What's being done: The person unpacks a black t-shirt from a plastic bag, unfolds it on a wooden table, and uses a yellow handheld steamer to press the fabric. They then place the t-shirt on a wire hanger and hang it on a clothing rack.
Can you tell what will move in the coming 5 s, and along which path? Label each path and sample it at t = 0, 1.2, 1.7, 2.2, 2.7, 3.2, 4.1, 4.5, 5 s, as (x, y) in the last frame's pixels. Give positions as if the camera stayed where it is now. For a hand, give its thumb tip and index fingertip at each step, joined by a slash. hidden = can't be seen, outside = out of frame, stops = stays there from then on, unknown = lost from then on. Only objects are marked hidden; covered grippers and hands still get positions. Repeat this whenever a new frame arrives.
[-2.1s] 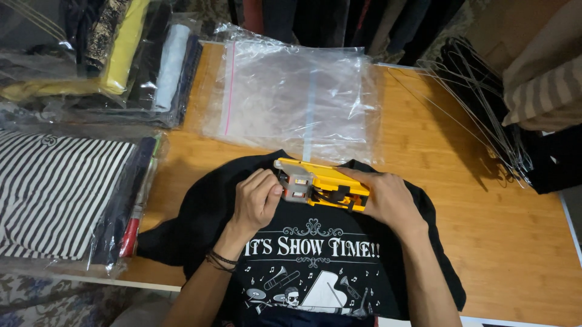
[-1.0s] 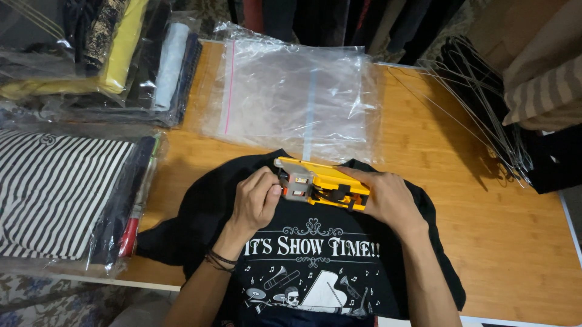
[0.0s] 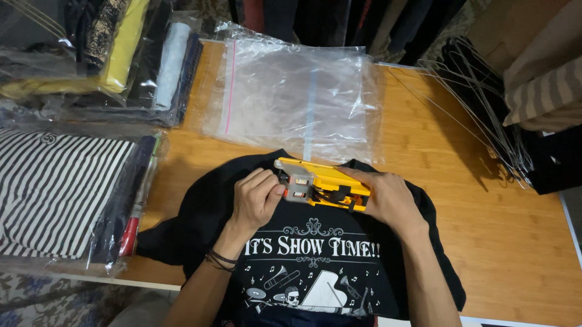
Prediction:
yellow handheld label gun: (326, 185) (327, 185) (328, 185) (329, 185) (326, 181) (369, 170) (342, 204) (329, 199) (326, 197)
left hand: (285, 183)/(272, 190) (281, 182)/(273, 189) (285, 184)/(272, 189) (287, 186)/(277, 189) (278, 183)/(274, 158) (292, 182)/(293, 167) (300, 194)/(296, 184) (296, 197)/(291, 186) (296, 198)/(292, 186)
right hand: (344, 198)/(339, 166) (345, 197)/(339, 166) (345, 197)/(339, 166) (345, 197)/(339, 166) (352, 200)/(354, 179) (367, 219)/(367, 201) (339, 248)/(336, 257) (324, 242)/(320, 247) (323, 239)/(326, 250)

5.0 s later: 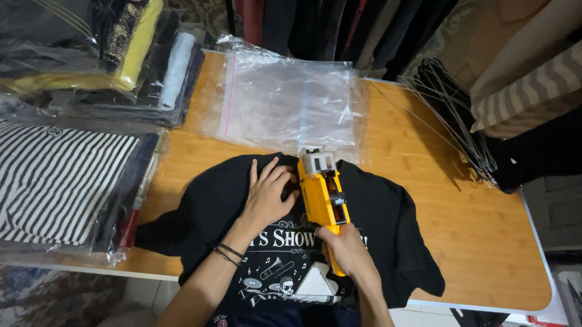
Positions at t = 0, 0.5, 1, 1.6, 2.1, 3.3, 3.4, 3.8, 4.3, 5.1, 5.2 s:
yellow handheld label gun: (323, 193) (352, 197) (462, 215) (475, 218) (481, 218) stops
wire hanger: hidden hidden hidden hidden hidden (445, 102) (440, 94) (390, 85) (366, 171) (422, 159) (417, 156)
left hand: (295, 194)/(291, 183) (296, 189)/(295, 175) (301, 187)/(300, 173) (335, 194)/(336, 183) (380, 125)/(389, 109) (393, 81)/(401, 75) (383, 79)/(390, 70) (324, 104)/(317, 91) (323, 196)/(310, 180) (288, 164)/(278, 157) (297, 172)/(282, 164)
right hand: (320, 231)/(323, 242) (349, 236)/(353, 245) (449, 251)/(477, 247) (463, 255)/(493, 254) (388, 159)/(398, 150) (372, 167)/(374, 165) (372, 167)/(373, 166) (398, 161)/(412, 153) (365, 159)/(378, 140) (433, 143)/(421, 155) (446, 132)/(429, 146)

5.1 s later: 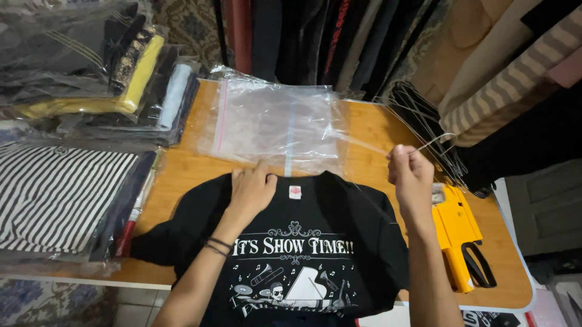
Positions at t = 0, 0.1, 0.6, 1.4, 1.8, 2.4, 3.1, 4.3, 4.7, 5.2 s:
black printed t-shirt: (294, 246) (294, 246) (295, 244) (299, 247) (298, 246) (312, 252) (311, 240) (297, 241) stops
wire hanger: (387, 163) (382, 161) (356, 151) (321, 165) (335, 174) (349, 192) (334, 151) (308, 163) stops
left hand: (273, 177)/(263, 171) (280, 183)/(267, 177) (296, 183)/(288, 185) (286, 172)/(283, 180) (260, 192)/(263, 180) (261, 171)/(260, 174) (288, 148)/(282, 142) (274, 167)/(268, 165) (273, 167)/(268, 165) (276, 172)/(271, 170)
right hand: (394, 149)/(387, 161) (403, 139)/(392, 152) (392, 130)/(376, 140) (333, 141)/(330, 155) (347, 165)/(348, 174) (349, 188)/(353, 193) (337, 128)/(341, 137) (330, 166)/(336, 173) (339, 177)/(341, 170) (341, 177)/(343, 173)

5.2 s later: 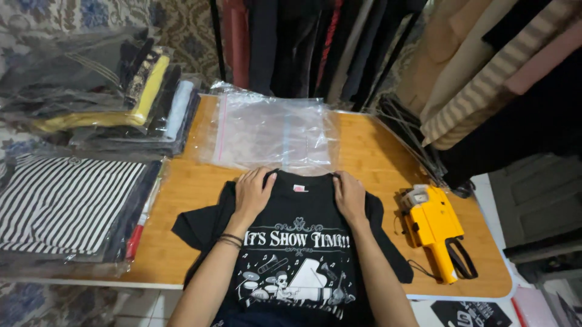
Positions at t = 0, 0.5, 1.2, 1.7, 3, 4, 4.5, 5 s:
black printed t-shirt: (296, 240) (296, 240) (296, 240) (301, 228) outside outside outside outside
wire hanger: (305, 169) (305, 169) (305, 169) (309, 172) outside outside outside outside
left hand: (274, 175)/(270, 173) (274, 172)/(271, 169) (273, 173)/(269, 172) (274, 174)/(270, 171) outside outside outside outside
right hand: (335, 178)/(337, 174) (337, 178)/(338, 173) (337, 177)/(337, 174) (340, 181)/(342, 177) outside outside outside outside

